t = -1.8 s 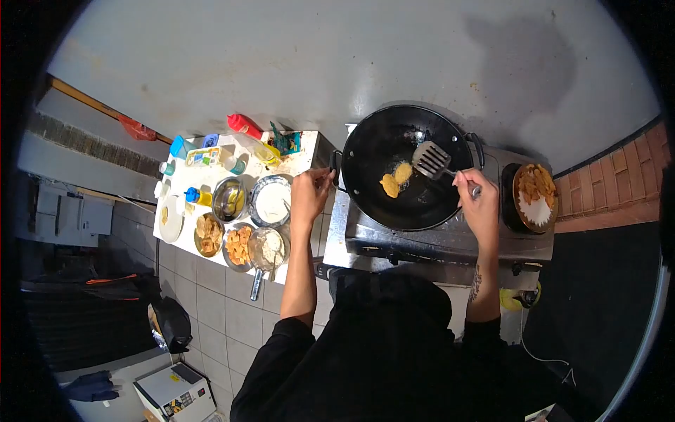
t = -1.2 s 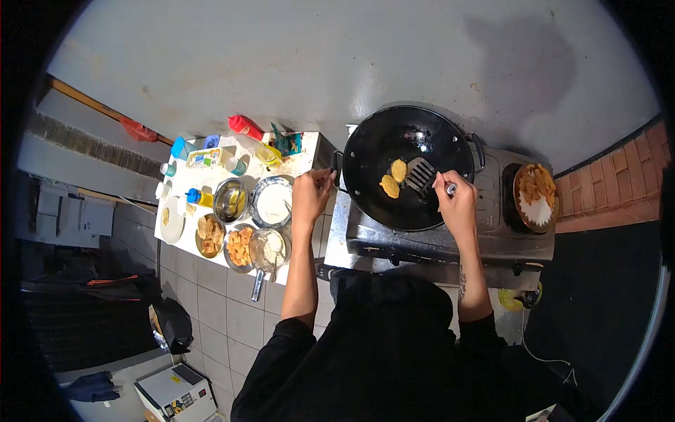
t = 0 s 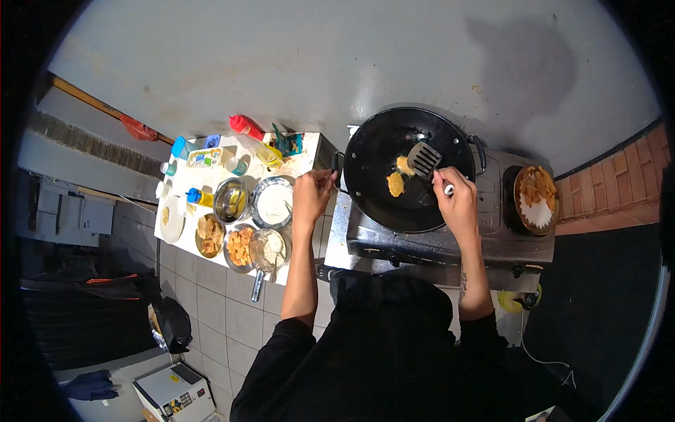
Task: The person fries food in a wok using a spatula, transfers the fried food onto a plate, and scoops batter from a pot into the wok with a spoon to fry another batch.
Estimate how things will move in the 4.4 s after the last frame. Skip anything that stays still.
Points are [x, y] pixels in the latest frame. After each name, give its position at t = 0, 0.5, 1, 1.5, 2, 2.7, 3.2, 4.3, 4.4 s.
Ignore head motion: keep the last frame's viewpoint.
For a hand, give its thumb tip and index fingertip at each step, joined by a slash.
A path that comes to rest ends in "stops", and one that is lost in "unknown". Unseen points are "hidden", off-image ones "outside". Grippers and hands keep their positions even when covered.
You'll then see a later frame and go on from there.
slotted metal spatula: [424, 159] [427, 167] [423, 172] [412, 176] [401, 175] [399, 186] [406, 177] [396, 179] [391, 180]
larger golden fritter: [394, 185] [394, 185] [394, 185] [394, 185] [394, 185] [394, 185] [394, 185] [381, 183] [376, 183]
right hand: [434, 177]/[439, 178] [449, 174]/[452, 183] [450, 172]/[452, 184] [446, 180]/[445, 190] [433, 187]/[431, 199] [429, 176]/[431, 194] [430, 196]/[431, 199] [423, 198]/[420, 198] [423, 197]/[419, 199]

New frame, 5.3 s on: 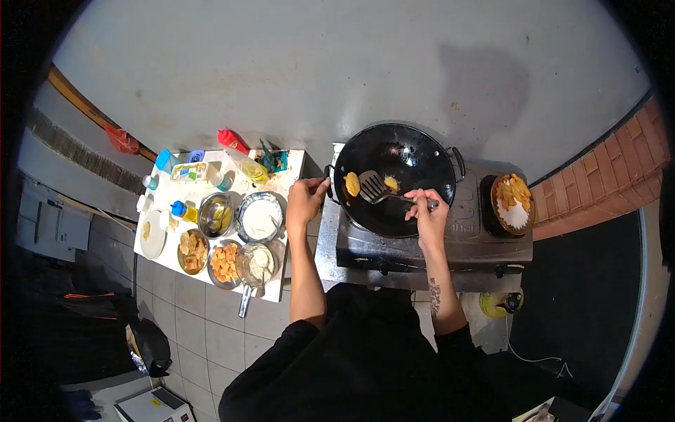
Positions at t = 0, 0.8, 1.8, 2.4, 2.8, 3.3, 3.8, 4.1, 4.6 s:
slotted metal spatula: [373, 187] [375, 186] [376, 190] [364, 194] [360, 201] stops
larger golden fritter: [352, 184] [353, 186] [379, 190] [363, 195] stops
right hand: [421, 191]/[415, 199] [424, 195]/[419, 204] [448, 192]/[438, 203] [438, 193]/[423, 205] [434, 198]/[422, 211] [430, 193]/[423, 201] [424, 184]/[416, 203] [430, 188]/[422, 202] [429, 183]/[422, 196]

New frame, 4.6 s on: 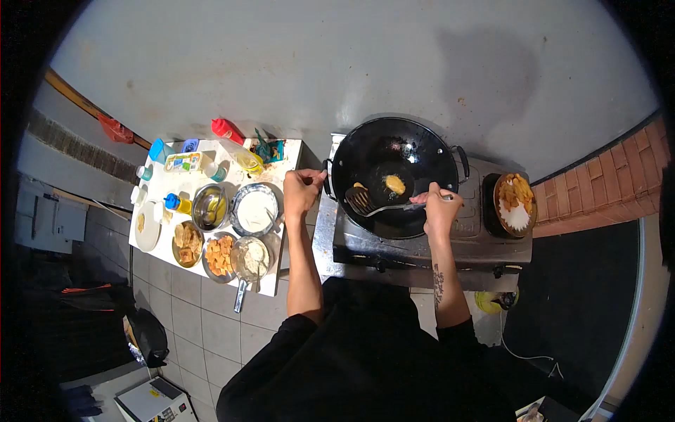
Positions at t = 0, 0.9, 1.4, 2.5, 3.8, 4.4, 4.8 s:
slotted metal spatula: [359, 200] [359, 202] [359, 202] [376, 218] [384, 222] [406, 229] [411, 230]
larger golden fritter: [360, 194] [360, 194] [360, 194] [373, 211] [380, 215] [399, 222] [405, 223]
right hand: [432, 183]/[424, 197] [432, 185]/[424, 198] [434, 185]/[425, 199] [443, 175]/[438, 192] [455, 180]/[455, 197] [458, 157]/[458, 172] [456, 150]/[460, 167]

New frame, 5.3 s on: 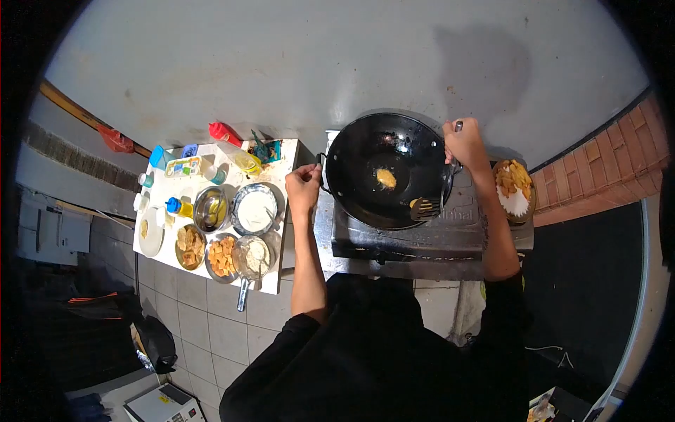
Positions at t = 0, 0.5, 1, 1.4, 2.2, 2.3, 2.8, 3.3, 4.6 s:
slotted metal spatula: [424, 209] [432, 202] [433, 202] [435, 198] [435, 197] [435, 198] [434, 197] [435, 199] [557, 198]
right hand: [446, 123]/[450, 142] [438, 115]/[443, 133] [434, 114]/[440, 130] [429, 109]/[437, 127] [438, 114]/[443, 129] [437, 113]/[442, 127] [439, 118]/[446, 136] [439, 124]/[449, 143] [620, 258]/[608, 270]

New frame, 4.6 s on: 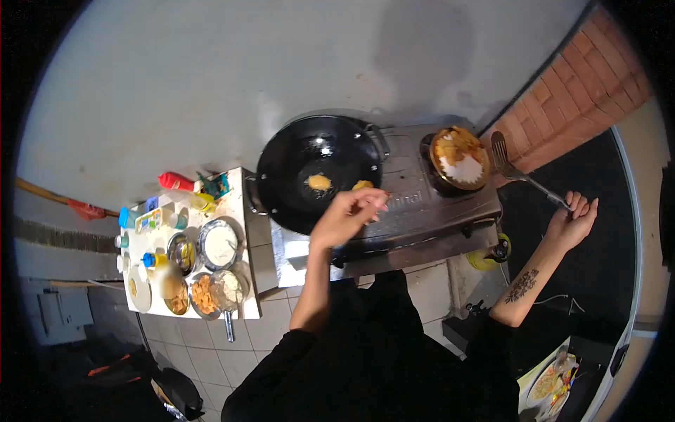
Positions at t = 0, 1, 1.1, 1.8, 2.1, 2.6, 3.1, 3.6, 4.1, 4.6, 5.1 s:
slotted metal spatula: [500, 153] [533, 177] [529, 176] [528, 173] [527, 166] [408, 182] [362, 177] [350, 189] [334, 210] [325, 178] [320, 184]
gold plate of fritters with white paper liner: [460, 158] [465, 157] [465, 156] [467, 158] [461, 183] [405, 254] [378, 277] [371, 274] [359, 271] [352, 277] [338, 281]
larger golden fritter: [362, 186] [362, 186] [362, 186] [362, 186] [362, 186] [362, 186] [362, 186] [357, 196] [318, 213] [320, 199] [320, 196]
left hand: [383, 200]/[388, 200] [438, 161]/[428, 166] [437, 160]/[428, 164] [437, 152]/[433, 158] [427, 183]/[424, 186] [374, 271]/[374, 269] [354, 300]/[361, 298] [347, 297]/[355, 294] [335, 294]/[341, 289] [329, 301]/[336, 295] [315, 305]/[321, 298]
right hand: [596, 200]/[584, 217] [577, 210]/[574, 211] [576, 209]/[573, 209] [574, 209]/[570, 214] [585, 189]/[580, 204] [465, 103]/[475, 135] [350, 126]/[375, 139] [357, 127]/[378, 144] [354, 143]/[371, 160] [336, 133]/[353, 145] [319, 170]/[337, 164]

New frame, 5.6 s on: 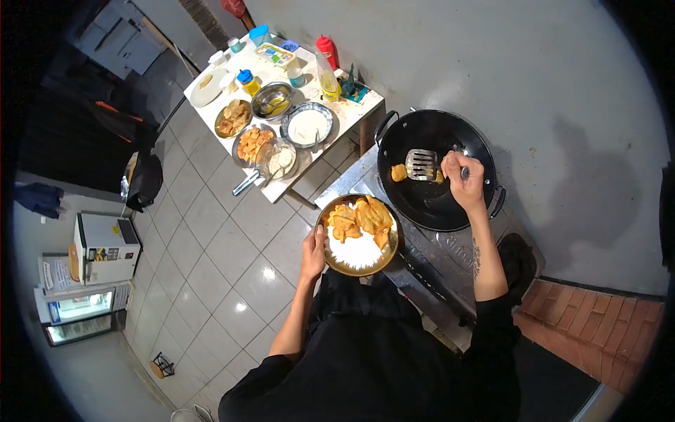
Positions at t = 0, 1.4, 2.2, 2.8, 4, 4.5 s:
slotted metal spatula: [422, 165] [410, 157] [408, 149] [446, 155] [412, 172] [405, 171]
gold plate of fritters with white paper liner: [356, 234] [346, 212] [342, 203] stops
larger golden fritter: [399, 172] [391, 165] [394, 175] [425, 179] [397, 187] [392, 176]
smaller golden fritter: [438, 176] [438, 176] [438, 176] [439, 170] [432, 162] [432, 162]
left hand: [322, 227]/[329, 233] [311, 197]/[322, 202] [309, 187]/[317, 192] stops
right hand: [447, 156]/[451, 170] [493, 140]/[467, 156] [485, 171]/[464, 176] [499, 198]/[487, 195] [463, 209]/[454, 206] [469, 201]/[454, 205]

